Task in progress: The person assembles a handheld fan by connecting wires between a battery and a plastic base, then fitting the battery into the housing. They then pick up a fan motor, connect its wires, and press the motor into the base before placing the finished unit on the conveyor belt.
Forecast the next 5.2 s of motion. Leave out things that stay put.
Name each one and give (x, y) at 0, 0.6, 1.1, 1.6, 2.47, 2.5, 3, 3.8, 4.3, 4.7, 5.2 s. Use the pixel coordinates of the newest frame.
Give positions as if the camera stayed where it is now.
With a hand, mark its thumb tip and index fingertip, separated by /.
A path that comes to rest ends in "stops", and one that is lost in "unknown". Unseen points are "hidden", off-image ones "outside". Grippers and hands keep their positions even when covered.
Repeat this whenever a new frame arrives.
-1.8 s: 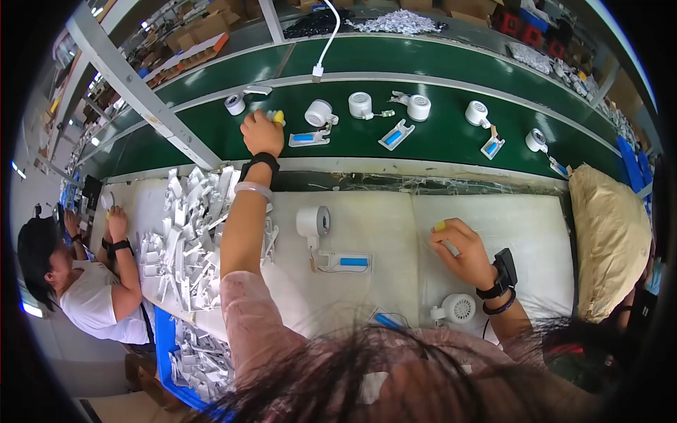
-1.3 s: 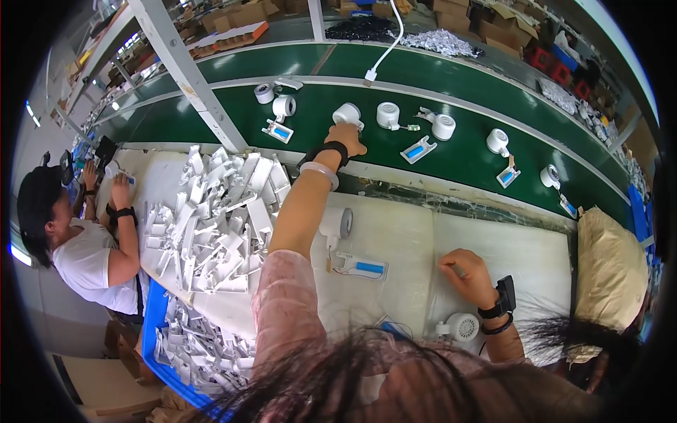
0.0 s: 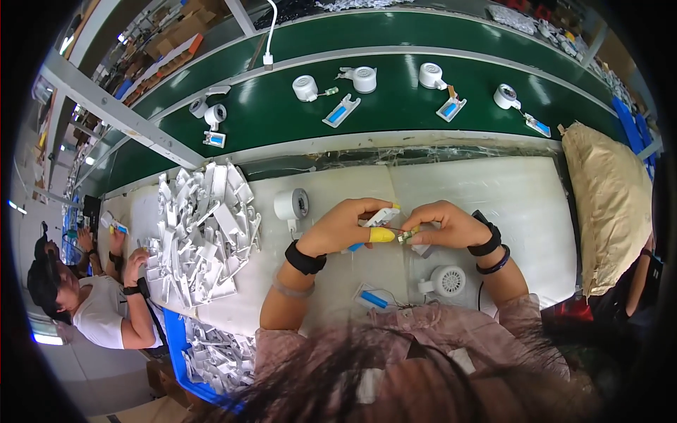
white fan assembly with blue battery: (396, 226) (397, 206) (402, 207) (403, 207) (407, 209) (407, 209) (403, 210) (217, 121) (215, 135) stops
white fan assembly with blue battery: (319, 97) (319, 97) (319, 97) (319, 97) (319, 97) (319, 97) (319, 97) (319, 97) (255, 104) (301, 123) (413, 241)
left hand: (389, 230)/(394, 207) (386, 202)/(392, 186) (395, 223)/(401, 200) (397, 223)/(403, 200) (410, 225)/(410, 200) (410, 225)/(410, 200) (400, 223)/(404, 202) (263, 114)/(252, 106) (301, 117)/(292, 115) (338, 111)/(335, 112) (398, 258)/(407, 249)
right hand: (414, 241)/(401, 232) (419, 204)/(419, 195) (415, 216)/(415, 210) (416, 217)/(416, 210) (422, 216)/(420, 210) (422, 216)/(420, 210) (415, 220)/(414, 213) (420, 212)/(419, 208) (420, 214)/(418, 210) (422, 208)/(420, 201) (421, 234)/(413, 226)

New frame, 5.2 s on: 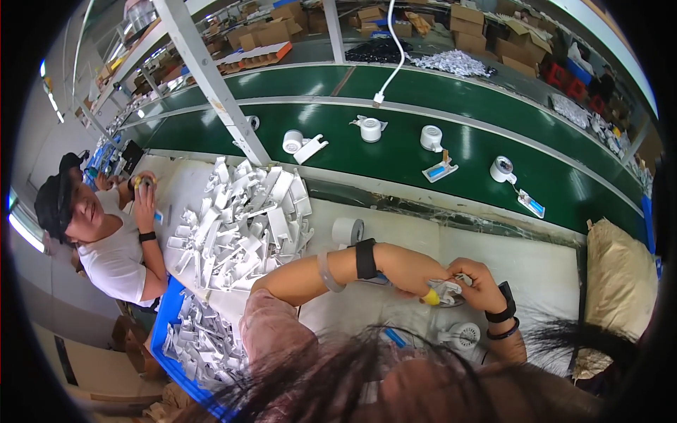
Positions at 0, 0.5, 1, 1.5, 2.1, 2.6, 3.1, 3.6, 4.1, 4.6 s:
white fan assembly with blue battery: (445, 291) (455, 253) (458, 250) (460, 245) (461, 250) (463, 251) (463, 252) (463, 252) (461, 255) (456, 257)
left hand: (430, 301)/(438, 296) (432, 257)/(441, 235) (435, 246)/(443, 240) (436, 258)/(443, 245) (437, 272)/(448, 251) (443, 279)/(449, 254) (440, 276)/(450, 256) (441, 275)/(451, 258) stops
right hand: (452, 287)/(448, 278) (455, 269)/(450, 266) (456, 283)/(449, 276) (463, 260)/(467, 254) (455, 271)/(458, 263) stops

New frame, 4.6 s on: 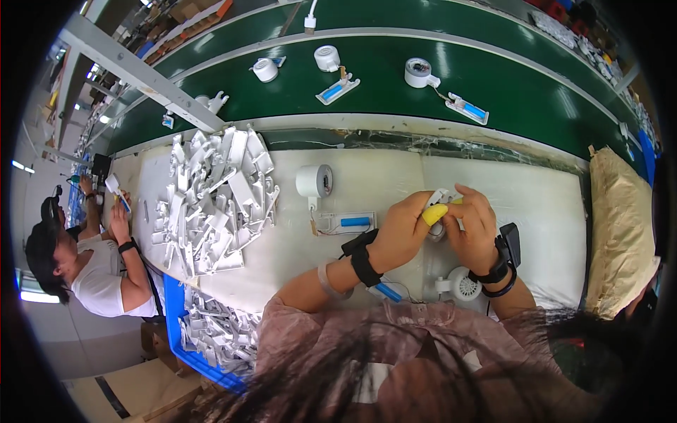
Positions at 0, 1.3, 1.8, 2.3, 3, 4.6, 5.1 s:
white fan assembly with blue battery: (438, 208) (258, 83) stops
white fan assembly with blue battery: (267, 69) (258, 70) (255, 53) (458, 225) (473, 220) (446, 195) (450, 200)
left hand: (432, 213)/(437, 201) (263, 72)/(253, 69) (257, 50)/(250, 40) (447, 251)/(466, 207) (434, 216)/(440, 165) (429, 196)/(441, 180) (430, 209)/(444, 185)
right hand: (444, 212)/(447, 208) (459, 193)/(458, 191) (452, 195)/(451, 192) (472, 177)/(450, 188) (480, 193)/(477, 205) (452, 204)/(458, 200) (452, 207)/(454, 202)

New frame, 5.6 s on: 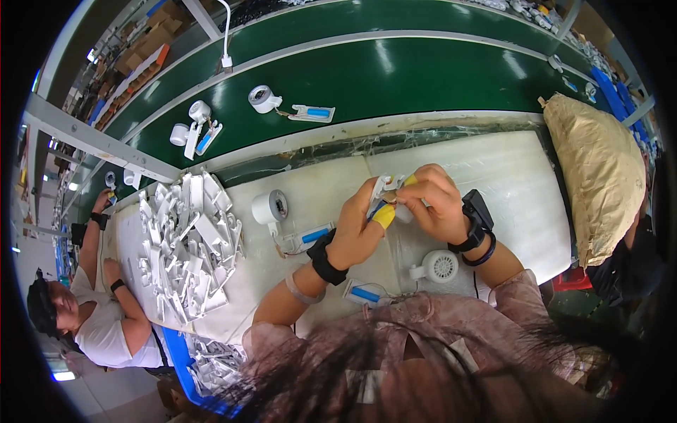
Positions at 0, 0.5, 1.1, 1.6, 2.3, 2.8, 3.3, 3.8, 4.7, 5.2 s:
white fan assembly with blue battery: (389, 197) (388, 200) (372, 144) (342, 69) stops
white fan assembly with blue battery: (204, 123) (204, 123) (204, 123) (184, 128) (216, 117) (361, 212) (364, 193) (377, 177) (384, 175) (386, 178)
left hand: (386, 207)/(392, 181) (388, 202)/(392, 184) (302, 141)/(295, 127) (209, 134)/(200, 134) (228, 111)/(231, 101) (393, 202)/(380, 171) (387, 200)/(386, 160) (366, 166)/(383, 162) (379, 192)/(386, 165) (380, 192)/(389, 170)
right hand: (403, 198)/(403, 193) (402, 200)/(402, 195) (410, 117)/(410, 119) (429, 129)/(427, 121) (407, 171)/(402, 161) (400, 188)/(392, 193) (397, 213)/(396, 200) (405, 171)/(403, 159) (402, 185)/(400, 181) (402, 186)/(400, 182)

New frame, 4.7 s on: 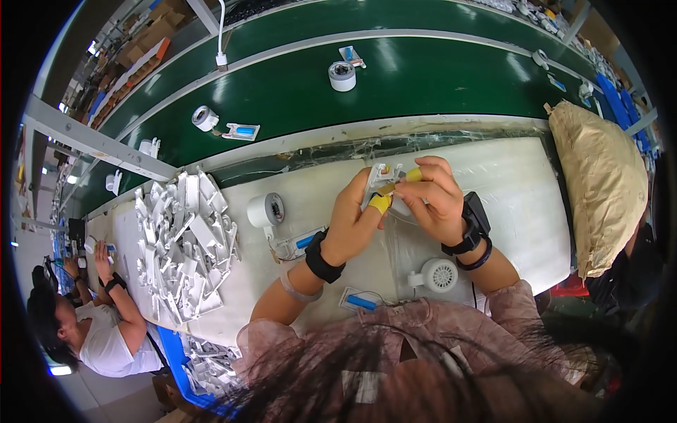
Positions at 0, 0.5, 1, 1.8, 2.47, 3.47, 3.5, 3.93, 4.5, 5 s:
white fan assembly with blue battery: (387, 188) (389, 191) (390, 192) (384, 187) (379, 93) (354, 110) (353, 111) (333, 126) stops
white fan assembly with blue battery: (220, 125) (220, 125) (220, 125) (220, 125) (195, 132) (344, 163) (364, 226) (466, 417) (421, 332) (392, 214)
left hand: (380, 199)/(388, 171) (381, 199)/(391, 176) (387, 202)/(389, 172) (383, 189)/(385, 176) (204, 133)/(198, 142) (319, 113)/(330, 111) (341, 128)/(349, 128) (473, 238)/(463, 249) (391, 206)/(396, 189) (380, 190)/(384, 174)
right hand: (404, 192)/(402, 189) (403, 193)/(402, 190) (402, 193)/(402, 187) (399, 186)/(399, 182) (409, 87)/(409, 87) (409, 192)/(414, 167) (412, 191)/(417, 165) (465, 250)/(472, 241) (425, 212)/(433, 205) (407, 202)/(409, 195)

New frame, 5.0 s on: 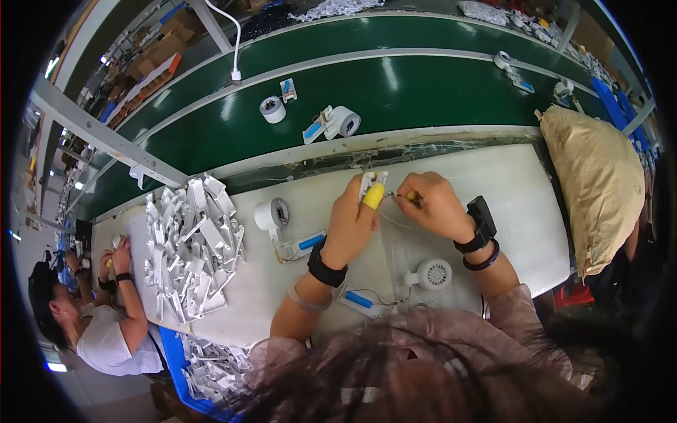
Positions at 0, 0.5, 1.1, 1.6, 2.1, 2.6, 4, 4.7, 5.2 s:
white fan assembly with blue battery: (379, 194) (382, 202) (388, 203) (388, 205) (395, 203) (396, 206) (316, 102) stops
white fan assembly with blue battery: (284, 228) (284, 228) (284, 228) (284, 228) (284, 228) (284, 228) (284, 228) (286, 219) (335, 171)
left hand: (377, 191)/(380, 177) (375, 197)/(380, 181) (384, 210)/(388, 187) (394, 216)/(387, 187) (389, 214)/(387, 184) (386, 206)/(388, 183) (309, 118)/(307, 117) (294, 245)/(298, 212) (346, 178)/(342, 161)
right hand: (403, 204)/(404, 197) (400, 200)/(400, 192) (403, 203)/(400, 199) (401, 206)/(401, 199) (405, 203)/(403, 198) (402, 205)/(399, 200) (617, 236)/(588, 296) (624, 283)/(598, 307) (582, 327)/(556, 333)

